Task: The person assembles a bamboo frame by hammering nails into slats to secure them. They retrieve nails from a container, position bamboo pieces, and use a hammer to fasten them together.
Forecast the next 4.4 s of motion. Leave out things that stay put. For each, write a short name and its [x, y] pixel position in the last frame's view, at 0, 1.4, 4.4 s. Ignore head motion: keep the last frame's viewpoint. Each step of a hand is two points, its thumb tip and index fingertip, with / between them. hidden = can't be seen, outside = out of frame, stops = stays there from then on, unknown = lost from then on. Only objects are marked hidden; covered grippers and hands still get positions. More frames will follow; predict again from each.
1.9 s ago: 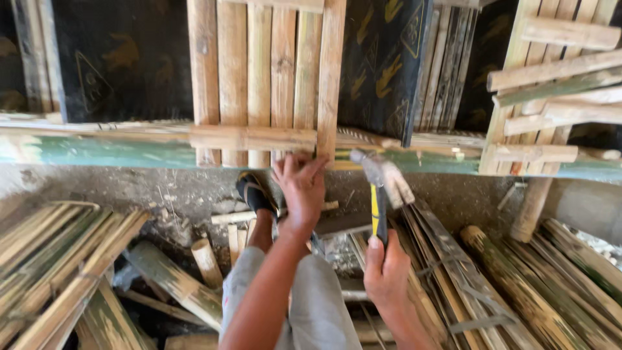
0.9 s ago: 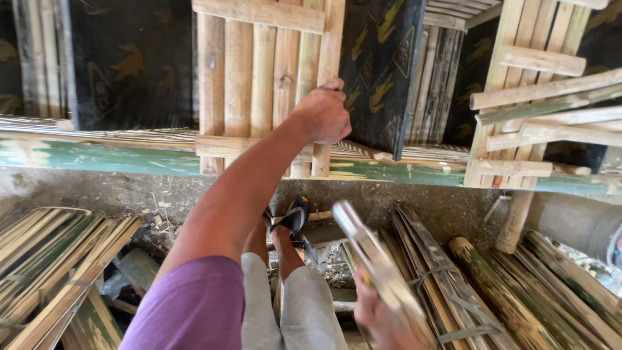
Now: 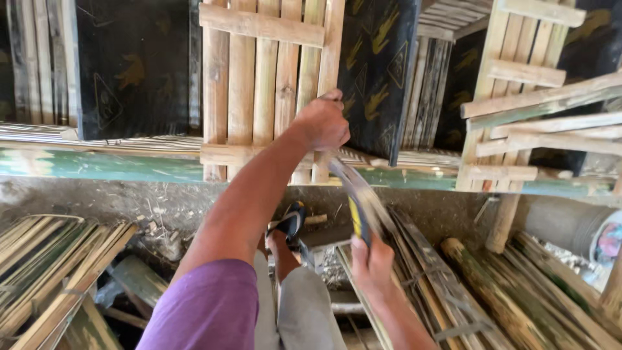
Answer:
claw hammer with yellow and black handle: [358, 212] [298, 11] hidden
left hand: [343, 137]/[322, 137] [343, 147]/[348, 139] outside
right hand: [352, 240]/[352, 233] [315, 59]/[326, 44] outside

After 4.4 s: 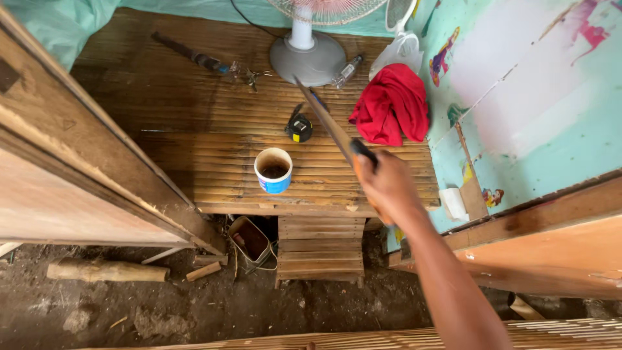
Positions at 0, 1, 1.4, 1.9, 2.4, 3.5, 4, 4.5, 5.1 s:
hand saw: [338, 134] [315, 123] [312, 130] [460, 300] outside outside outside outside hidden
black and yellow tape measure: [299, 128] [299, 128] [311, 165] outside outside outside outside outside hidden
left hand: [335, 337]/[316, 334] [328, 334]/[312, 331] [316, 338]/[301, 336] [298, 335]/[286, 338] outside outside outside outside outside
right hand: [362, 159]/[373, 172] [306, 164]/[324, 131] [311, 176]/[325, 145] outside/[477, 317] outside unknown

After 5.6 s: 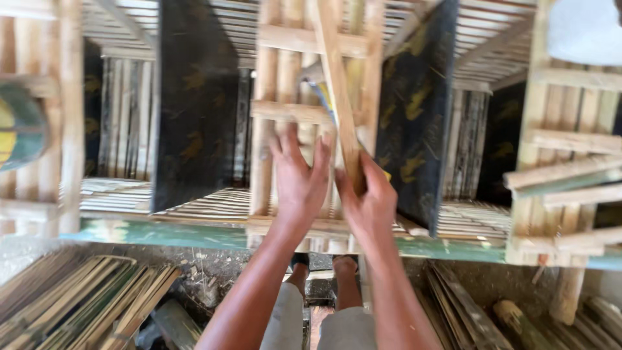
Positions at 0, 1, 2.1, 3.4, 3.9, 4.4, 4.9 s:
long pale bamboo slat: [337, 87] [261, 119] outside stops
left hand: [327, 141]/[308, 125] [272, 148]/[271, 144] outside [3, 171]/[34, 166] outside/[6, 166] outside outside
right hand: [340, 172]/[354, 154] [309, 126]/[312, 107] outside [68, 122]/[64, 109] [66, 118]/[79, 115] outside outside

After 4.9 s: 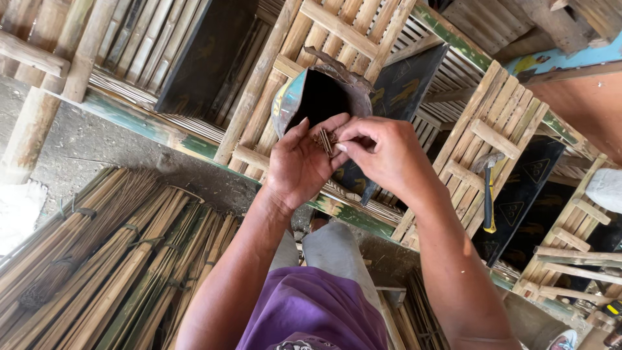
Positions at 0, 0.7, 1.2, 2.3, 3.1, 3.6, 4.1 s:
handful of small nails: [326, 142] [326, 140] [324, 135] [318, 137] [333, 129] [397, 168] [464, 177]
left hand: [303, 117]/[342, 117] [306, 114]/[347, 114] [298, 110]/[347, 108] [276, 110]/[334, 105] [323, 127]/[324, 111] [390, 161]/[396, 154] [463, 175]/[460, 174]
right hand: [344, 144]/[341, 135] [358, 129]/[364, 126] [341, 152]/[329, 140] [335, 144]/[335, 136] [337, 130]/[335, 129] [403, 172]/[408, 169] [464, 179]/[467, 176]

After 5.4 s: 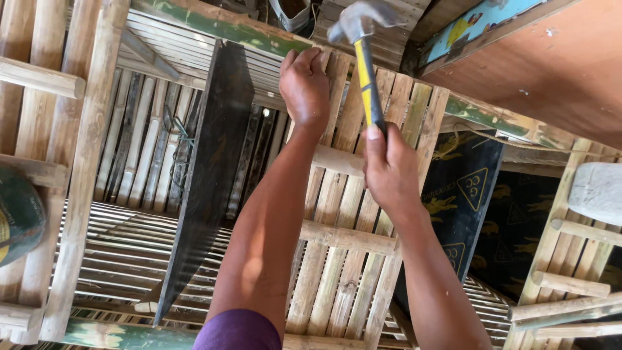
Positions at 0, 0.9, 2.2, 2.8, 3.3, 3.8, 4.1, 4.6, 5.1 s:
claw hammer with yellow and black handle: [367, 83] [367, 87] [401, 114] [462, 96] [341, 107] [337, 103] [319, 118] [336, 88] [478, 76]
long pale bamboo slat: [294, 141] [294, 182] [286, 199] [291, 198] [292, 199] [288, 196] [289, 193] [292, 195] [295, 187]
left hand: [317, 54]/[317, 50] [312, 64]/[302, 47] [330, 96]/[315, 112] [335, 94]/[308, 94] [332, 95]/[330, 92] [317, 93]/[331, 90] [324, 88]/[326, 85] [329, 98]/[328, 100] [330, 96]/[323, 100]
right hand: [372, 131]/[369, 141] [370, 127]/[376, 139] [357, 129]/[362, 134] [415, 149]/[409, 136] [372, 132]/[387, 126] [367, 133]/[380, 132] [364, 134]/[375, 131] [366, 148]/[367, 152] [412, 115]/[401, 118]

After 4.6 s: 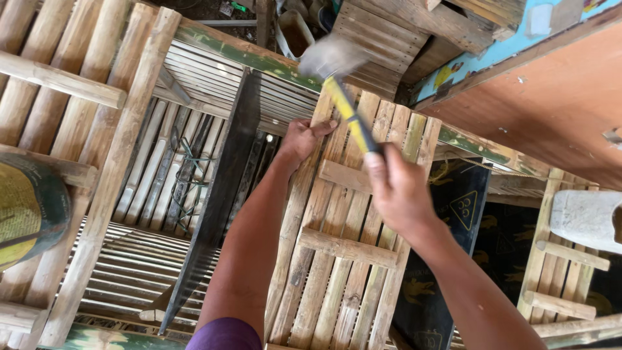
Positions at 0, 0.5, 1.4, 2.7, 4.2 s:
claw hammer with yellow and black handle: [348, 112] [468, 107] [320, 349] outside outside
left hand: [335, 124]/[332, 127] [336, 122]/[328, 127] [238, 300]/[236, 283] [263, 335]/[265, 332] [291, 294]/[275, 268]
right hand: [372, 164]/[372, 169] [412, 138]/[402, 141] outside outside outside

